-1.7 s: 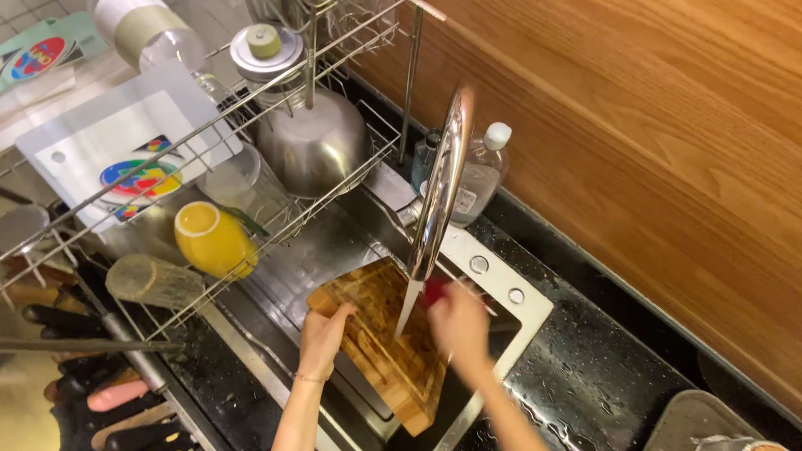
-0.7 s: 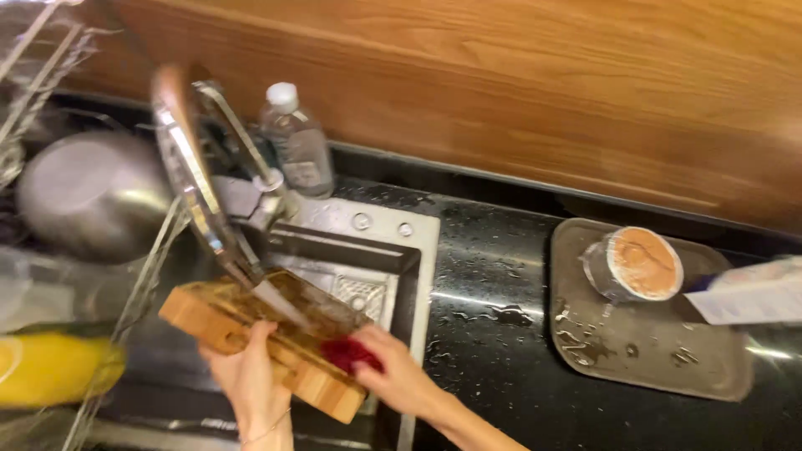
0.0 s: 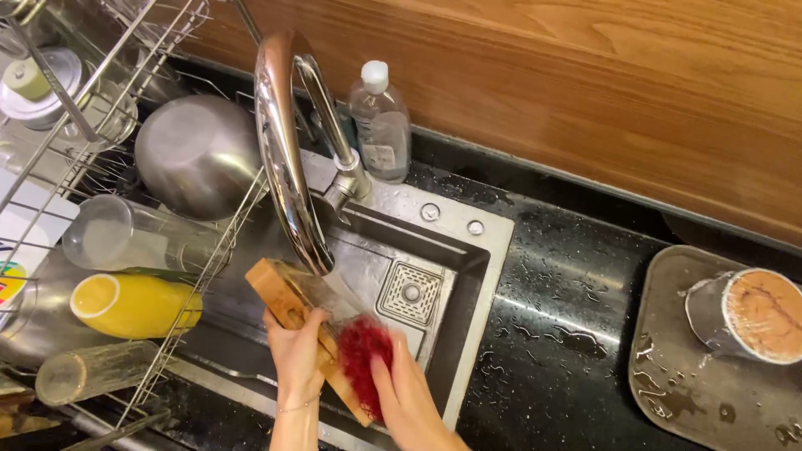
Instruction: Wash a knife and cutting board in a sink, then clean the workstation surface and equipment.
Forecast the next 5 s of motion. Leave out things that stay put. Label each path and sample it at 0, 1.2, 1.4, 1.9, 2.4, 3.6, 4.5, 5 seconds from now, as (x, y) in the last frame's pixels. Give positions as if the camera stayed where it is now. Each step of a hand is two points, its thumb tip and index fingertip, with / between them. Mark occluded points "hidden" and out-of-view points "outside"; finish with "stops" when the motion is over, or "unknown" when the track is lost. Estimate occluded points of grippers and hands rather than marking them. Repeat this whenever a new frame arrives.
thick wooden cutting board: (313, 336) (323, 331) (322, 331) (314, 332) (317, 329) (313, 341) (344, 299) (357, 347)
red scrubbing cloth: (365, 355) (379, 293) (368, 322) (350, 274) (309, 273) hidden hidden (388, 358)
left hand: (323, 312)/(286, 291) (315, 296)/(263, 279) (315, 292)/(266, 278) (311, 296)/(261, 283) (306, 280)/(267, 276) (302, 295)/(261, 283) (338, 267)/(290, 256) (367, 312)/(335, 288)
right hand: (374, 353)/(372, 334) (371, 293)/(367, 290) (382, 326)/(377, 312) (349, 271)/(346, 265) (318, 280)/(306, 259) (366, 314)/(367, 310) (381, 308)/(367, 320) (379, 335)/(371, 331)

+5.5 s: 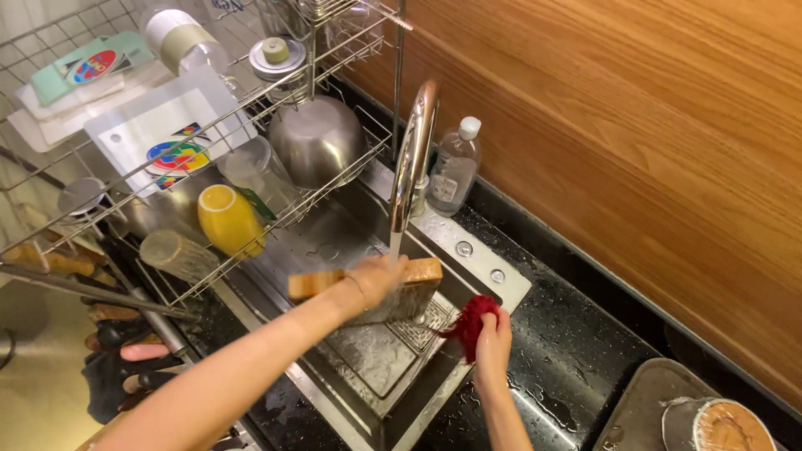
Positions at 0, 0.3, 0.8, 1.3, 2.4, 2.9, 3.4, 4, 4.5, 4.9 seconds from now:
thick wooden cutting board: (370, 288) (366, 275) (359, 293) (346, 292) (339, 284) (369, 284) (380, 300) (345, 267) (330, 282) (326, 288)
red scrubbing cloth: (475, 324) (441, 307) (379, 323) (382, 303) (390, 344) (437, 325) (386, 295) (422, 323) (422, 358) (401, 327)
left hand: (395, 272)/(400, 264) (368, 288)/(396, 284) (379, 276)/(342, 266) (355, 287)/(330, 273) (356, 278)/(322, 262) (386, 289)/(363, 253) (381, 306)/(398, 269) (336, 271)/(369, 252) (309, 293)/(352, 280) (322, 286)/(300, 272)
right hand: (485, 313)/(480, 304) (446, 299)/(447, 286) (386, 324)/(384, 314) (367, 299)/(359, 293) (389, 329)/(378, 327) (443, 305)/(436, 304) (396, 289)/(401, 277) (437, 312)/(440, 313) (407, 345)/(426, 325) (387, 317)/(391, 316)

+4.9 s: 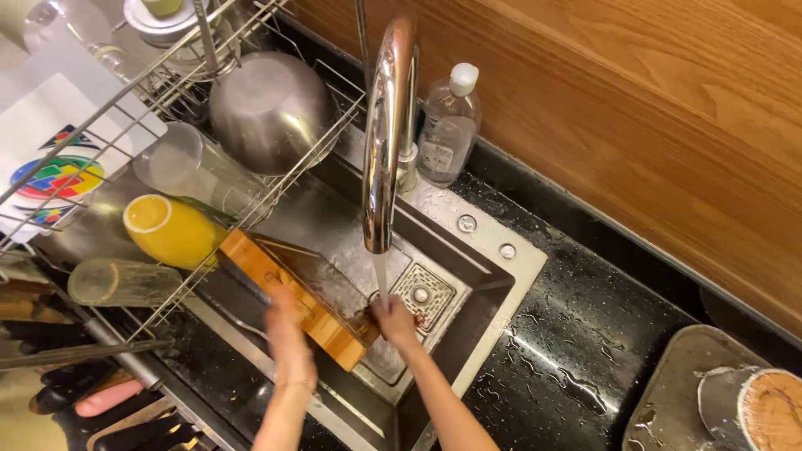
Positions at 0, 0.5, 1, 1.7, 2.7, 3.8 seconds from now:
thick wooden cutting board: (301, 298) (314, 323) (297, 314) (300, 330) (306, 358) (345, 317)
red scrubbing cloth: (399, 313) (329, 265) (355, 356) (372, 353) (382, 349) (460, 194)
left hand: (295, 299)/(268, 283) (330, 340)/(300, 315) (325, 323)/(286, 302) (328, 332)/(293, 322) (326, 375)/(298, 332) (371, 322)/(336, 283)
right hand: (382, 305)/(387, 301) (330, 262)/(327, 258) (363, 349)/(354, 345) (370, 341)/(360, 332) (382, 345)/(382, 332) (450, 199)/(466, 185)

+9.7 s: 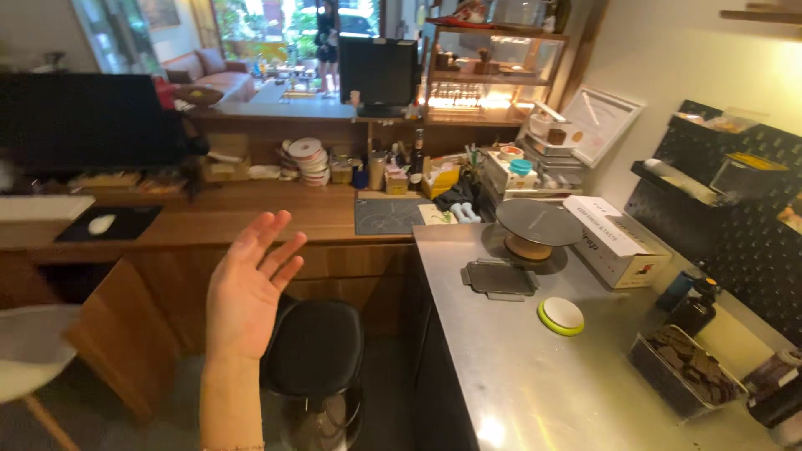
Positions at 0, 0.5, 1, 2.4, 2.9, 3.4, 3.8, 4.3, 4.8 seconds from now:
clip-on container lid with green seal: (500, 278) (500, 278) (500, 278) (507, 264) (497, 258) (451, 427) outside outside hidden
white paper towel: hidden hidden (445, 412) hidden (421, 247) (426, 319) (429, 445) outside outside
left hand: (244, 238)/(267, 215) (238, 342)/(271, 313) (152, 284)/(190, 264) unknown

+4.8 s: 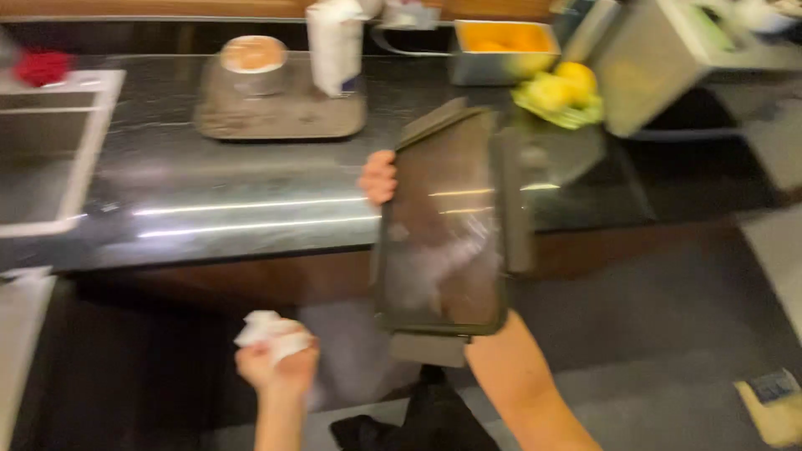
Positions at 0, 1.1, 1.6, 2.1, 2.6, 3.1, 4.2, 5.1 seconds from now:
clip-on container lid with green seal: (449, 225) (301, 236) (94, 184) outside hidden hidden hidden hidden
white paper towel: hidden hidden hidden (212, 124) hidden outside hidden hidden
left hand: (259, 344)/(265, 329) (282, 301)/(277, 288) (102, 263)/(94, 266) outside outside unknown
right hand: (376, 187)/(381, 192) (376, 58)/(364, 64) unknown

